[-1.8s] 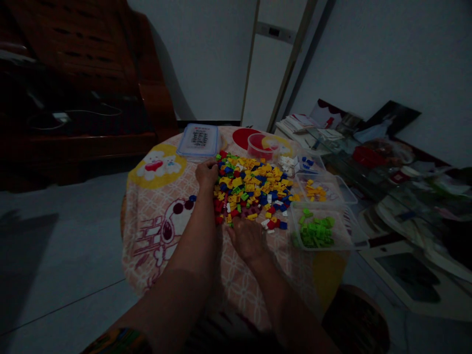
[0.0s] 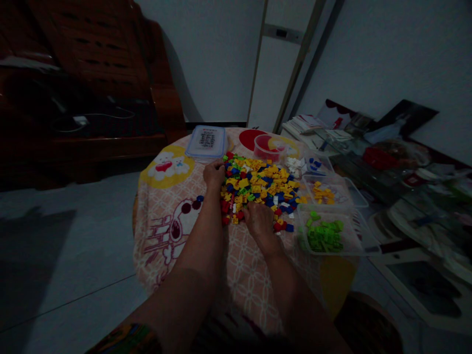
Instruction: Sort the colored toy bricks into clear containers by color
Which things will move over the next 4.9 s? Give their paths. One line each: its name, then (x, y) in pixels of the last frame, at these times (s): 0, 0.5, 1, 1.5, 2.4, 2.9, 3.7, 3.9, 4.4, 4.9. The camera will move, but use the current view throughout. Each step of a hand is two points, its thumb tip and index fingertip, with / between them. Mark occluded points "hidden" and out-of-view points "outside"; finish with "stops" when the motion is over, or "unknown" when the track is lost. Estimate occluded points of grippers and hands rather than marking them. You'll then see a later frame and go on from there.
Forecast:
small green brick: hidden (256, 206) (312, 214) hidden hidden hidden hidden hidden hidden hidden
small green brick: hidden hidden hidden hidden hidden hidden (250, 217) (250, 217) (260, 213) (321, 219)
right hand: (245, 210)/(247, 212) (258, 212)/(258, 212) (315, 214)/(316, 211) (252, 208)/(258, 212) (249, 213)/(253, 215) (248, 213)/(251, 208) (294, 208)/(291, 208) (260, 212)/(256, 212) (260, 216)/(258, 211) (324, 217)/(323, 224)

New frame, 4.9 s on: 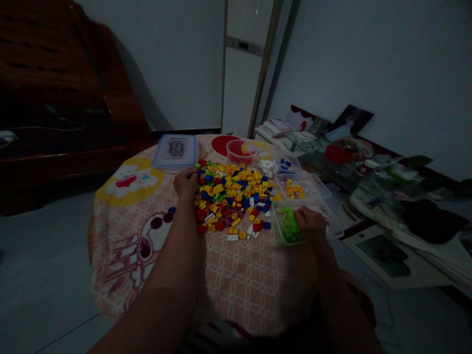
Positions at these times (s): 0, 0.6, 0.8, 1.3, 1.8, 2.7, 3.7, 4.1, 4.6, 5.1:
small yellow brick: hidden hidden hidden hidden hidden (238, 189) (260, 174) (269, 178) (279, 182) hidden
left hand: (195, 176)/(196, 173) (197, 168)/(198, 163) (230, 188)/(233, 184) (230, 195)/(232, 191) (229, 193)/(231, 191) (237, 195)/(235, 191) (258, 177)/(260, 175) (265, 185)/(267, 183) (279, 185)/(281, 182) (268, 190)/(273, 185)
right hand: (296, 211)/(297, 217) (300, 207)/(296, 211) (293, 205)/(290, 207) (289, 207)/(287, 211) stops

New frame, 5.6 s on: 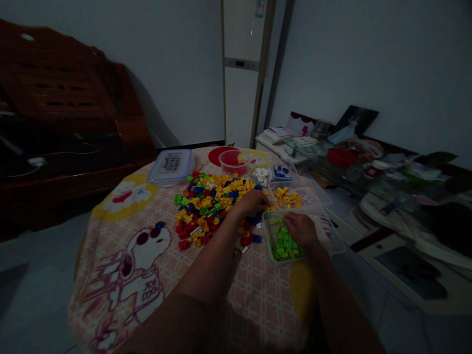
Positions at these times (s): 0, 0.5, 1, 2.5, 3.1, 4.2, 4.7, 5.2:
left hand: (262, 209)/(269, 207) (261, 195)/(265, 194) (263, 193)/(270, 187) (247, 190)/(254, 183) (243, 192)/(247, 187) (250, 192)/(254, 186) (247, 196)/(251, 191) (253, 191)/(254, 188)

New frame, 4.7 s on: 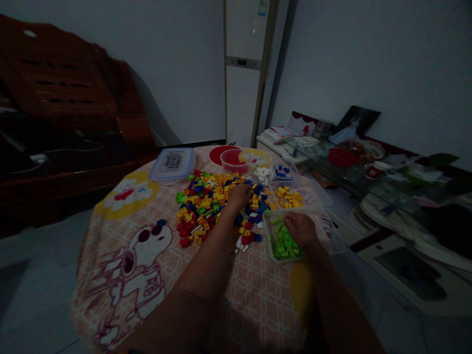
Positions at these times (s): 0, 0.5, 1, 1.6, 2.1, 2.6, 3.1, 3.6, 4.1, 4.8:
small yellow brick: hidden (254, 186) (280, 197) hidden hidden hidden hidden hidden hidden hidden
left hand: (248, 195)/(252, 190) (254, 190)/(255, 187) (278, 202)/(282, 197) (252, 193)/(255, 191) (251, 195)/(254, 192) (256, 188)/(260, 187) (270, 191)/(273, 188) (258, 194)/(261, 189) (258, 198)/(261, 196) (264, 191)/(266, 191)

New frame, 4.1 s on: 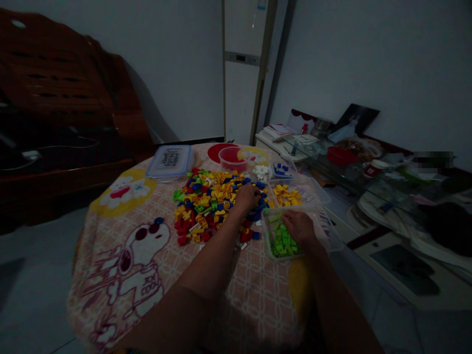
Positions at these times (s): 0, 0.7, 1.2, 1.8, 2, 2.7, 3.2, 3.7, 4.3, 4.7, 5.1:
left hand: (256, 196)/(260, 194) (263, 189)/(265, 189) (262, 188)/(266, 184) (252, 201)/(255, 200) (250, 195)/(255, 193) (279, 198)/(284, 190) (250, 190)/(252, 188) (250, 208)/(252, 205) (251, 187)/(253, 187) (272, 192)/(274, 190) (268, 192)/(272, 184)

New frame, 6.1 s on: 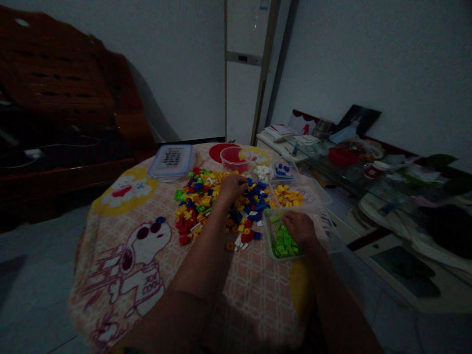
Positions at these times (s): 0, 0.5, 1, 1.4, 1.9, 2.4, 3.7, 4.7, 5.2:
small yellow brick: (246, 182) (283, 186) hidden hidden hidden hidden hidden hidden hidden
left hand: (245, 185)/(248, 186) (285, 190)/(287, 187) (269, 200)/(273, 189) (240, 210)/(247, 200) (226, 190)/(233, 185) (221, 185)/(225, 181) (271, 188)/(274, 183) (227, 190)/(231, 186) (242, 183)/(245, 181)

